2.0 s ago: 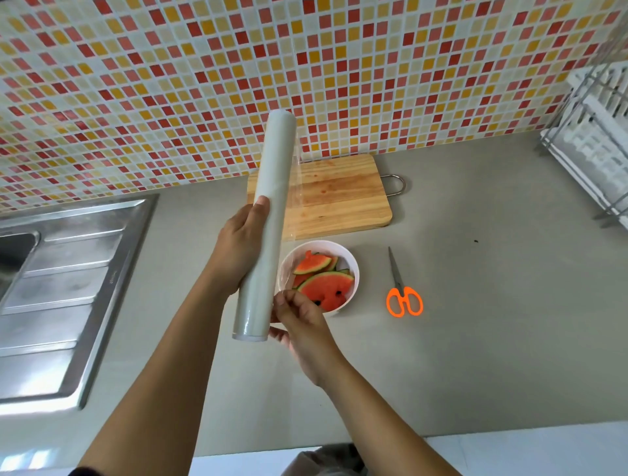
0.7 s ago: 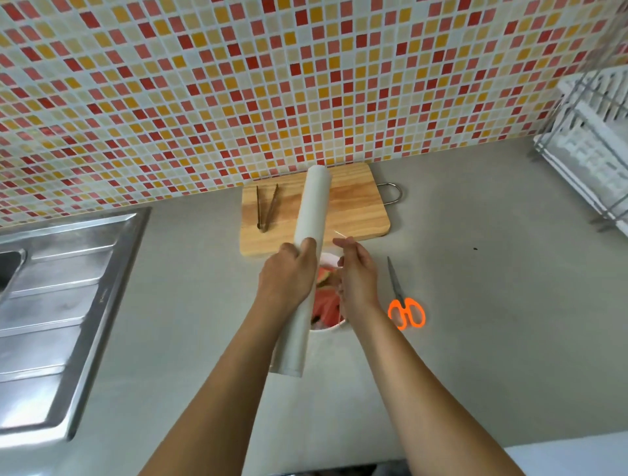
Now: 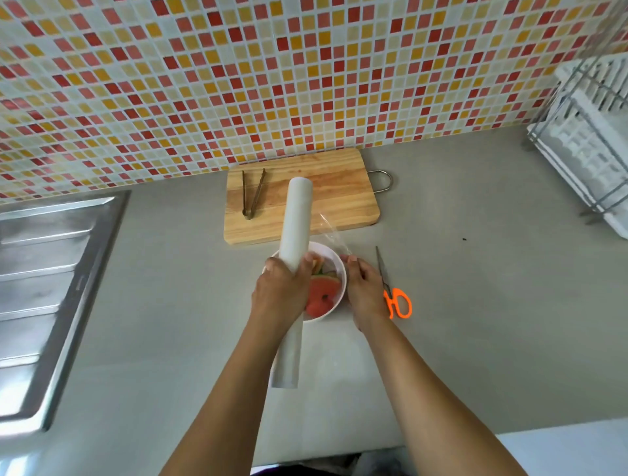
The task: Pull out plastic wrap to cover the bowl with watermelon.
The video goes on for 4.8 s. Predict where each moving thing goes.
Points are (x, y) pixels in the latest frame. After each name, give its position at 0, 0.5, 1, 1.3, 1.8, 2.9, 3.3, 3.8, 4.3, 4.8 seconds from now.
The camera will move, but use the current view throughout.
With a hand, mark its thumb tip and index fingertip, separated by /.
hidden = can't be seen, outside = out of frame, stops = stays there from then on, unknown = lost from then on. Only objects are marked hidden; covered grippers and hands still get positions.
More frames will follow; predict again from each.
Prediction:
roll of plastic wrap: (292, 280) (262, 285) (247, 292) (244, 294) (250, 303) (250, 300) (252, 302) (249, 301) (243, 303) (233, 302)
clear sheet of plastic wrap: (326, 280) (311, 289) (306, 295) (304, 296) (303, 299) (300, 298) (301, 299) (300, 300) (296, 299) (294, 300)
left hand: (305, 252)/(287, 266) (277, 266)/(251, 281) (255, 272)/(238, 291) (250, 272)/(239, 295) (251, 278)/(248, 305) (252, 280)/(246, 306) (254, 280)/(247, 305) (249, 284)/(248, 305) (244, 285)/(236, 310) (239, 303)/(238, 321)
right hand: (352, 258)/(335, 265) (352, 259)/(336, 264) (350, 255)/(334, 261) (345, 255)/(332, 268) (343, 255)/(330, 268) (344, 250)/(329, 240) (350, 249)/(328, 245) stops

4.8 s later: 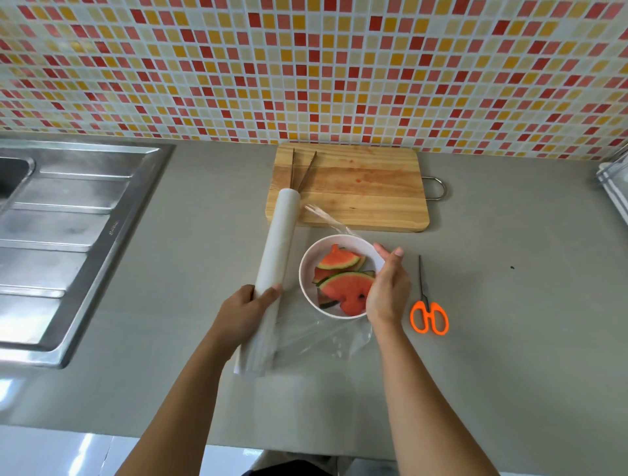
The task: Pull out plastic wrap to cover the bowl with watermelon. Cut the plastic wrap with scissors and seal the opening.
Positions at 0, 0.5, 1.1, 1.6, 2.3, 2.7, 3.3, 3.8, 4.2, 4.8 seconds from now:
orange-handled scissors: (426, 302) (426, 302) (426, 302) (426, 302) (426, 301) (386, 306) (289, 382) (275, 447) (276, 416) (269, 438)
clear sheet of plastic wrap: (333, 292) (331, 291) (330, 292) (326, 290) (328, 293) (331, 289) (329, 302) stops
left hand: (278, 282)/(269, 300) (269, 305)/(269, 305) (256, 318)/(263, 325) (252, 319)/(262, 328) (255, 318)/(264, 332) (255, 311)/(265, 320) (256, 317)/(263, 331) (257, 318)/(263, 332) (256, 317)/(262, 335) (255, 315)/(260, 337)
right hand: (402, 249)/(373, 244) (404, 248)/(372, 243) (403, 250)/(374, 245) (425, 261)/(384, 252) (431, 310)/(436, 303) (374, 333)/(380, 306) (272, 407)/(285, 383) (254, 470)/(269, 464) (258, 431)/(268, 435) (248, 456)/(260, 454)

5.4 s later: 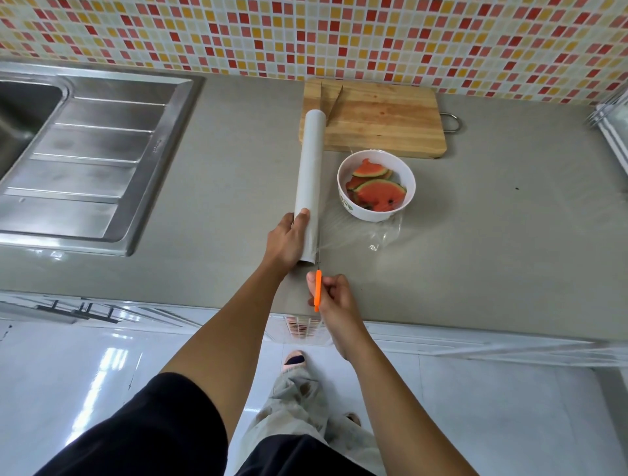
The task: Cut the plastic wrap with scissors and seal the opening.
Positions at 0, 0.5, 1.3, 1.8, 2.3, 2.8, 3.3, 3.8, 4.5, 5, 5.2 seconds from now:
roll of plastic wrap: (309, 184) (308, 186) (309, 183) (309, 186) (311, 188) (309, 191) (304, 193) (297, 188) (276, 186) (268, 184) (268, 185)
orange-handled scissors: (318, 273) (318, 278) (319, 258) (322, 244) (325, 231) (322, 214) (322, 202) (318, 184) (313, 168) (309, 160) (310, 154)
left hand: (303, 210)/(304, 233) (303, 211)/(301, 236) (303, 210)/(304, 233) (302, 211)/(306, 231) (302, 213)/(307, 228) (296, 215)/(301, 230) (288, 214)/(294, 225) (278, 204)/(285, 216) (251, 199)/(262, 204) (242, 194)/(253, 200) (240, 194)/(252, 202)
right hand: (307, 274)/(316, 286) (306, 280)/(314, 289) (306, 256)/(320, 270) (312, 242)/(323, 256) (312, 227)/(322, 244) (311, 209)/(321, 225) (309, 196)/(315, 211) (307, 176)/(306, 191) (301, 157)/(303, 177) (300, 145)/(292, 167) (300, 142)/(295, 164)

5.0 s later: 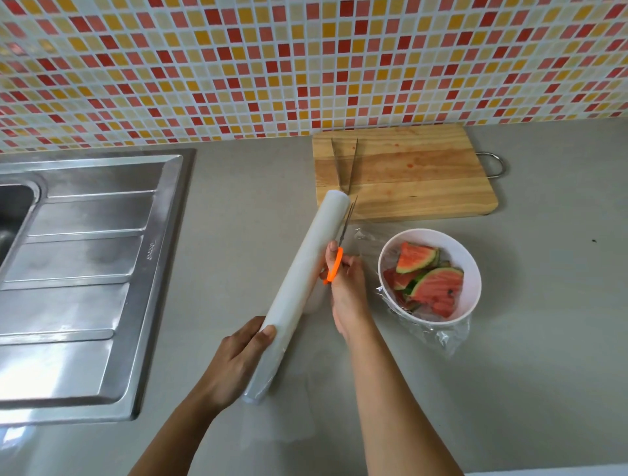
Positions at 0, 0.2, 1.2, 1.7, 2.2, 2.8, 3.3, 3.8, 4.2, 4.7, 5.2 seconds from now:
roll of plastic wrap: (296, 292) (296, 293) (290, 283) (275, 272) (229, 288) (225, 301) (219, 307) stops
orange-handled scissors: (339, 248) (341, 245) (339, 241) (333, 232) (278, 305) (272, 311) (269, 316) stops
white bowl of watermelon slices: (430, 277) (430, 277) (430, 277) (430, 277) (430, 277) (430, 277) (430, 277) (430, 277) (424, 291) stops
clear sheet of plastic wrap: (420, 283) (421, 283) (422, 282) (424, 282) (424, 282) (424, 282) (414, 283) (413, 279) (409, 292) (408, 290) (406, 287)
left hand: (270, 327)/(284, 328) (268, 328)/(282, 329) (264, 317)/(275, 323) (250, 307)/(259, 317) (225, 332)/(215, 340) (227, 338)/(188, 329) (312, 313)/(309, 305) (349, 280)/(365, 285) (341, 256)/(360, 265) (365, 266)/(375, 292) (336, 263)/(352, 284)
right hand: (330, 241)/(321, 261) (331, 238)/(327, 266) (328, 234)/(327, 255) (317, 231)/(326, 244) (271, 309)/(283, 304) (271, 312)/(285, 301) (397, 232)/(394, 227) (452, 197)/(439, 215) (484, 241)/(446, 274) (441, 220)/(432, 252) (447, 225)/(438, 246)

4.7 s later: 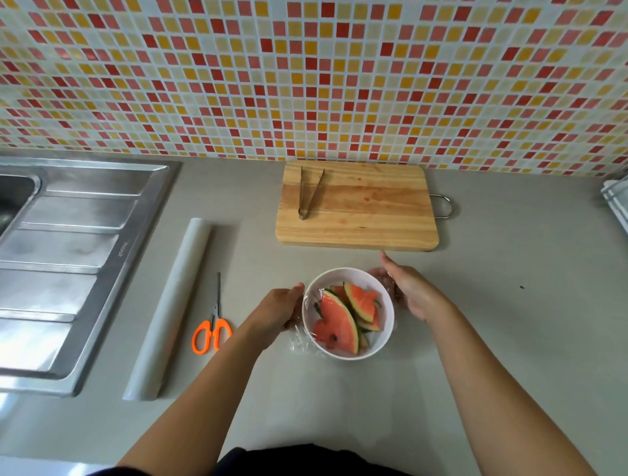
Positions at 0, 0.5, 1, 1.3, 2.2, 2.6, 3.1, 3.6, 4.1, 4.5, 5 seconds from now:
left hand: (302, 286)/(307, 310) (275, 280)/(287, 300) (296, 267)/(302, 280) (293, 261)/(299, 275) (297, 274)/(297, 293) (304, 278)/(303, 279) (293, 287)/(290, 288) (280, 282)/(272, 273) (302, 278)/(310, 260) (297, 281)/(324, 273) (306, 249)/(332, 249)
right hand: (376, 253)/(365, 281) (384, 258)/(371, 275) (374, 261)/(364, 272) (375, 259)/(363, 267) (381, 261)/(363, 269) (380, 269)/(367, 267) (377, 274)/(365, 271) stops

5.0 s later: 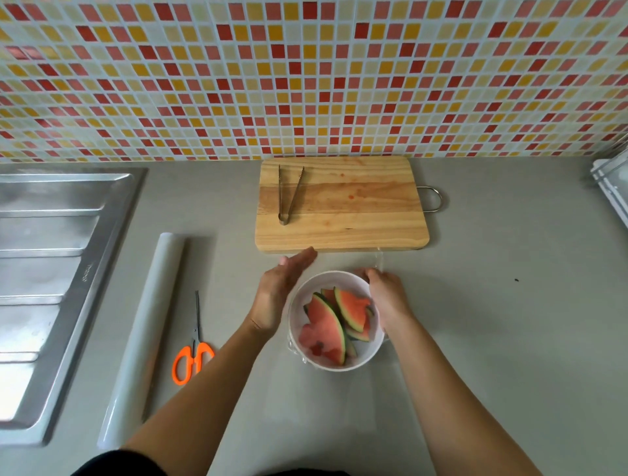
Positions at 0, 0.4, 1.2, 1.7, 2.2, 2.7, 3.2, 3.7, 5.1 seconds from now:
white bowl of watermelon slices: (337, 321) (335, 319) (336, 320) (337, 319) (335, 320) (337, 318) (340, 321) (339, 318) (334, 293)
clear sheet of plastic wrap: (337, 321) (335, 319) (336, 320) (337, 319) (335, 320) (337, 318) (340, 321) (339, 318) (334, 293)
left hand: (289, 261)/(317, 257) (300, 259)/(331, 267) (302, 261)/(328, 269) (301, 259)/(328, 269) (303, 259)/(330, 269) (300, 258)/(329, 269) (287, 281)/(315, 273) (286, 281)/(319, 280) (271, 252)/(297, 266)
right hand: (368, 276)/(353, 276) (367, 276)/(353, 271) (403, 288)/(399, 272) (450, 278)/(442, 264) (387, 276)/(357, 267) (417, 277)/(360, 276) (417, 308)/(380, 284) (406, 305)/(364, 296) (390, 285)/(358, 284)

